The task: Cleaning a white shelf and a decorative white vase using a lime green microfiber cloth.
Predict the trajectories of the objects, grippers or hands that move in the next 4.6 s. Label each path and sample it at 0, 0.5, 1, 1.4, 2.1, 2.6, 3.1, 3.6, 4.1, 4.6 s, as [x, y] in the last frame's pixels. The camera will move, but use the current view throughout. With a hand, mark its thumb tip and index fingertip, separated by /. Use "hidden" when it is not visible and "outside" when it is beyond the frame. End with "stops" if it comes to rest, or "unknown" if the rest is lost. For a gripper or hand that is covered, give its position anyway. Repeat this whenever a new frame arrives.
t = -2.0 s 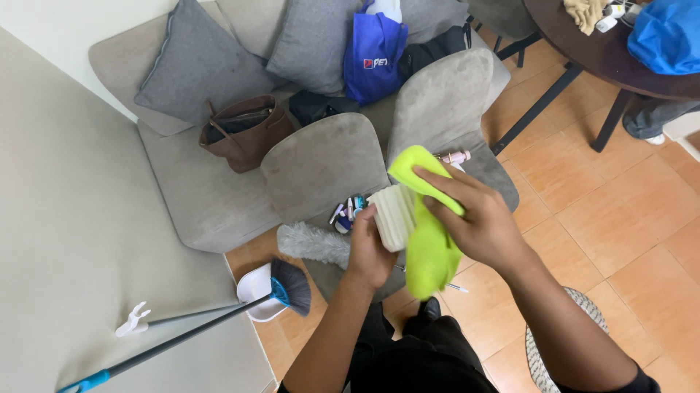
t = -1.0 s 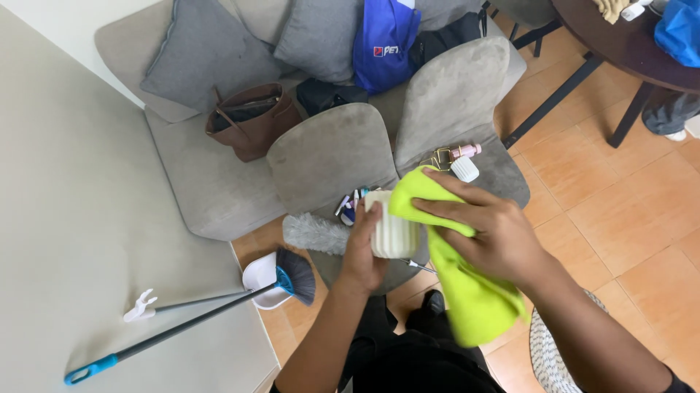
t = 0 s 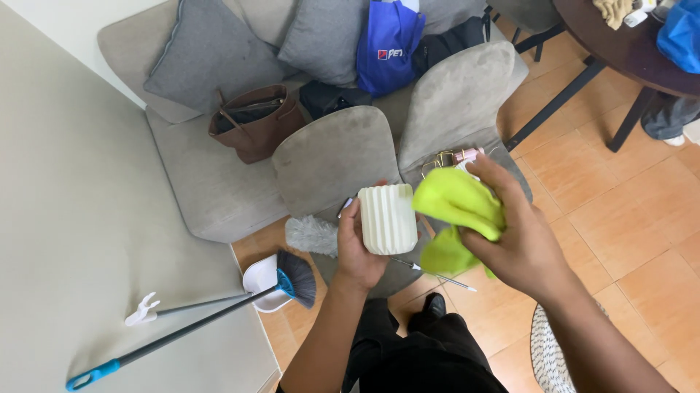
white ribbed vase: [387, 218] [391, 223] [391, 220] [390, 225] [384, 222] [404, 238] [399, 224] [401, 222] [396, 220] [392, 222]
lime green microfiber cloth: [455, 216] [429, 222] [432, 217] [432, 225] [471, 170] [434, 220] [456, 192] [450, 197] [439, 205] [426, 215]
left hand: [354, 198]/[388, 182] [362, 203]/[376, 188] [359, 199]/[389, 185] [362, 202]/[387, 188] [353, 208]/[392, 196] [374, 212]/[416, 203] [374, 209]/[397, 195] [373, 204]/[399, 193] [368, 206]/[399, 189] [366, 206]/[395, 190]
right hand: [463, 229]/[467, 166] [421, 242]/[408, 205] [429, 230]/[417, 189] [419, 230]/[404, 186] [479, 164]/[498, 112] [430, 224]/[420, 174] [437, 205]/[441, 172] [432, 201]/[439, 169] [428, 199]/[434, 167] [420, 216]/[421, 178]

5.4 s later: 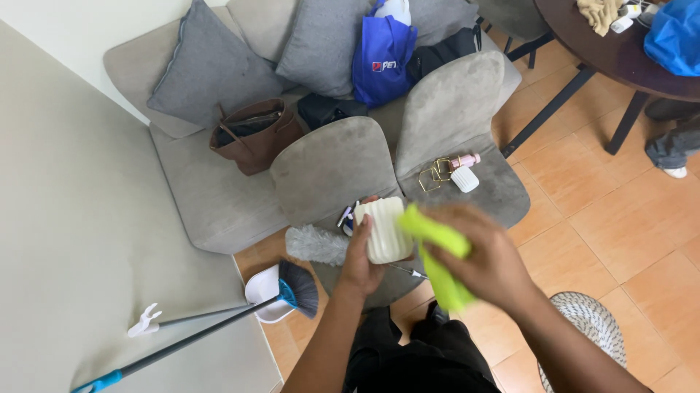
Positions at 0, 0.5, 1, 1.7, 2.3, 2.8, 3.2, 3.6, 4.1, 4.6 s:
white ribbed vase: [385, 230] [399, 233] [396, 240] [386, 227] [394, 240] [394, 232] stops
lime green microfiber cloth: [440, 253] [438, 223] [429, 234] [438, 279] [427, 249] [421, 230] [423, 226] [424, 230] [415, 241] [434, 282]
left hand: [362, 216]/[377, 200] [377, 221]/[394, 200] [379, 221]/[399, 209] [361, 210]/[384, 200] [375, 225]/[395, 212] [378, 214]/[399, 207] [365, 212]/[394, 201] [369, 214]/[401, 202] [362, 205]/[397, 193] [366, 205]/[400, 197]
right hand: [427, 253]/[415, 216] [428, 221]/[429, 185] [420, 230]/[424, 194] [425, 265]/[418, 230] [418, 244]/[418, 208] [412, 225]/[412, 191] [414, 225]/[417, 190] [410, 224]/[411, 190] [410, 247]/[412, 216] [424, 270]/[422, 239]

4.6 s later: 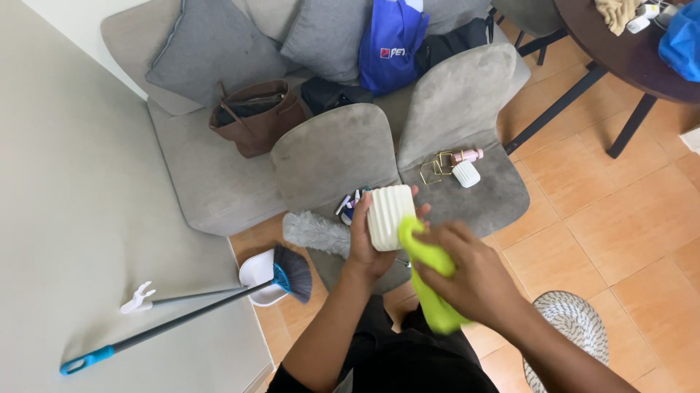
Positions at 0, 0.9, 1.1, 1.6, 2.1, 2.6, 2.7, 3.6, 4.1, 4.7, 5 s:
white ribbed vase: [390, 217] [390, 222] [391, 231] [396, 209] [407, 227] [391, 222] [406, 221] [427, 255] [435, 254] [417, 222] [421, 225]
lime green microfiber cloth: [431, 273] [426, 304] [415, 233] [408, 244] [455, 257] [473, 284] [475, 246] [453, 228] [464, 235] [464, 265] [475, 245]
left hand: [366, 192]/[402, 186] [360, 197]/[379, 191] [374, 201]/[388, 192] [372, 199]/[386, 194] [406, 234]/[405, 202] [406, 232]/[396, 200] [427, 242]/[404, 202] [452, 279]/[435, 219] [453, 283]/[440, 220] [428, 242]/[407, 200] [434, 250]/[410, 198]
right hand: [421, 260]/[422, 229] [415, 289]/[403, 255] [406, 242]/[401, 205] [406, 262]/[397, 229] [456, 232]/[444, 206] [463, 272]/[454, 239] [463, 254]/[457, 218] [447, 226]/[436, 192] [456, 223]/[445, 194] [454, 281]/[440, 248] [463, 263]/[449, 231]

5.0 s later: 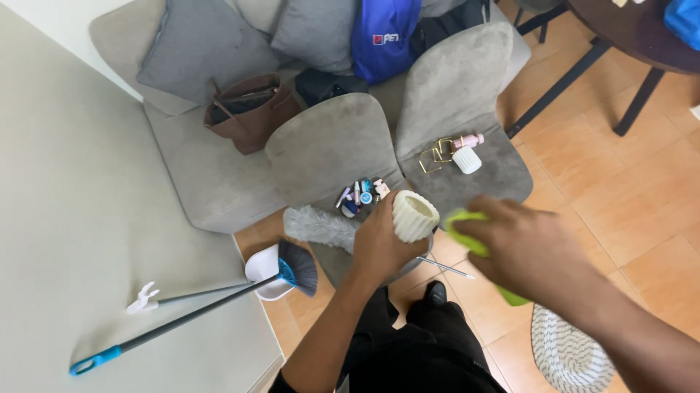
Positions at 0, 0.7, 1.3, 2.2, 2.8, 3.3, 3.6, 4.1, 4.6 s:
white ribbed vase: [415, 216] [416, 224] [426, 242] [396, 220] [385, 218] [377, 206] [364, 204] [377, 210] [376, 210]
lime green microfiber cloth: [468, 235] [447, 233] [455, 237] [478, 221] [461, 243] [447, 250] [449, 298] [446, 296] [460, 267]
left hand: [428, 241]/[402, 189] [441, 243]/[413, 193] [434, 254]/[418, 206] [365, 205]/[401, 194] [346, 201]/[389, 183] [353, 194]/[377, 183] [328, 188]/[369, 176] [342, 191]/[375, 183] [336, 189]/[380, 180]
right hand: [457, 254]/[441, 222] [453, 241]/[438, 216] [449, 226]/[438, 203] [493, 201]/[475, 183] [456, 224]/[454, 191] [435, 242]/[427, 205] [433, 282]/[411, 254] [428, 286]/[406, 259] [449, 248]/[435, 220]

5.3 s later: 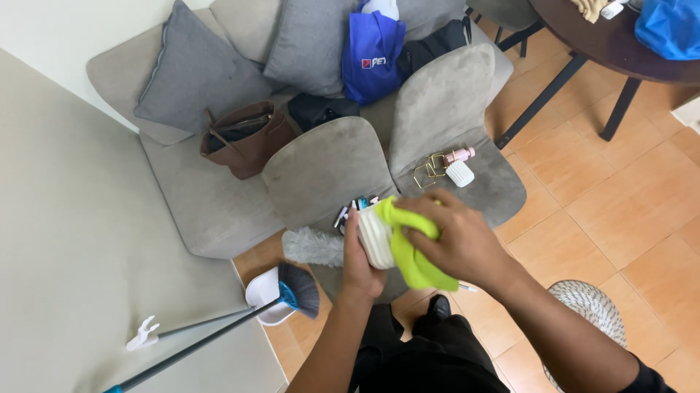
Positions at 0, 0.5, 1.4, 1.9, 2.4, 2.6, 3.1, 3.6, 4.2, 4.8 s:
white ribbed vase: [377, 235] [372, 228] [373, 239] [386, 238] [387, 240] [382, 237] [386, 243] [387, 238] [382, 242] [499, 314]
lime green microfiber cloth: [413, 247] [474, 312] [454, 279] [439, 248] [422, 254] [447, 302] [429, 250] [429, 273] [482, 309] outside
left hand: [347, 214]/[380, 205] [338, 215]/[373, 202] [345, 224]/[371, 207] [355, 222]/[384, 207] [372, 224]/[387, 207] [363, 221]/[379, 205] [357, 222]/[384, 207] [363, 218]/[389, 210] [356, 222]/[393, 215] [503, 307]/[513, 290]
right hand: [405, 234]/[397, 202] [439, 290]/[414, 271] [441, 257]/[424, 230] [427, 230]/[421, 199] [417, 252]/[402, 215] [433, 288]/[410, 256] [425, 245]/[419, 214] [423, 260]/[419, 240] [469, 288]/[457, 269] outside/[552, 359]

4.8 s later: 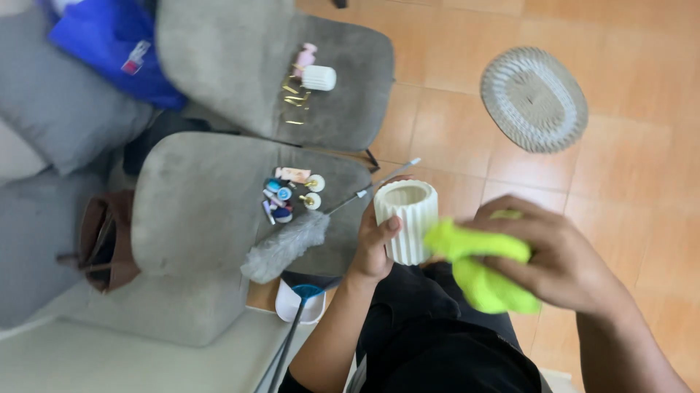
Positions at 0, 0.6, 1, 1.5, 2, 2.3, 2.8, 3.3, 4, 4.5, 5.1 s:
white ribbed vase: [407, 221] [692, 350] outside outside outside outside outside outside outside outside outside
lime green microfiber cloth: [483, 267] outside outside outside outside outside outside outside outside outside outside
left hand: [398, 221]/[407, 181] outside/[699, 308] outside outside outside outside outside outside outside outside outside
right hand: [483, 264]/[464, 231] outside outside outside outside outside outside outside outside outside outside

